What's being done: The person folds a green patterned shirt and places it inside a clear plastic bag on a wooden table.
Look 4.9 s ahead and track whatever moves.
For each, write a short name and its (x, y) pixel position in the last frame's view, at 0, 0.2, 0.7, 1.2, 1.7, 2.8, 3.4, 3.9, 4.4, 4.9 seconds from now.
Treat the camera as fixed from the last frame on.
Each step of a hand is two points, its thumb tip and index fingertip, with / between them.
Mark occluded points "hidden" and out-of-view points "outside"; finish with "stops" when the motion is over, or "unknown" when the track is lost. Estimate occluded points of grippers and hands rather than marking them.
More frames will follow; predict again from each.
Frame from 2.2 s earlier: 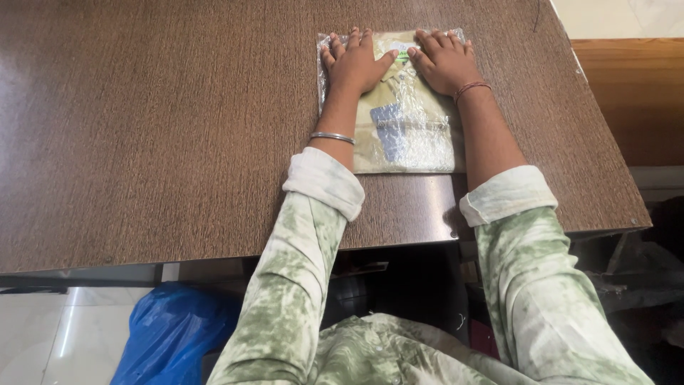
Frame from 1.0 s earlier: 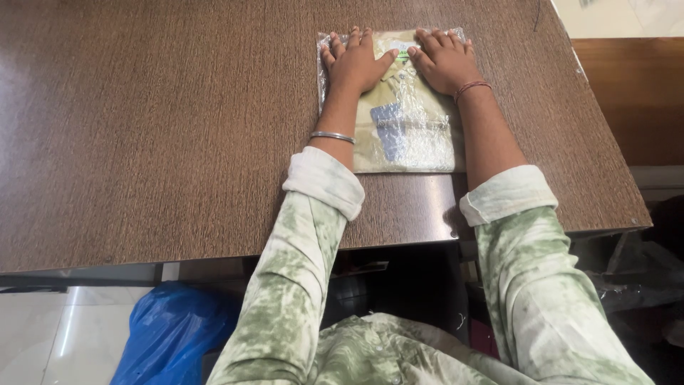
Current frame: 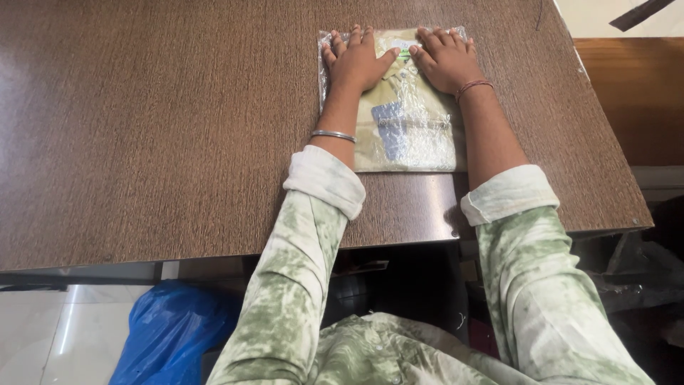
right hand: (414, 50)/(421, 28) (414, 50)/(421, 28) (414, 51)/(421, 29) (413, 50)/(421, 27) (412, 50)/(420, 28) (412, 49)/(420, 25) (411, 46)/(418, 24) (410, 43)/(424, 18) (385, 63)/(391, 31) (385, 64)/(388, 37)

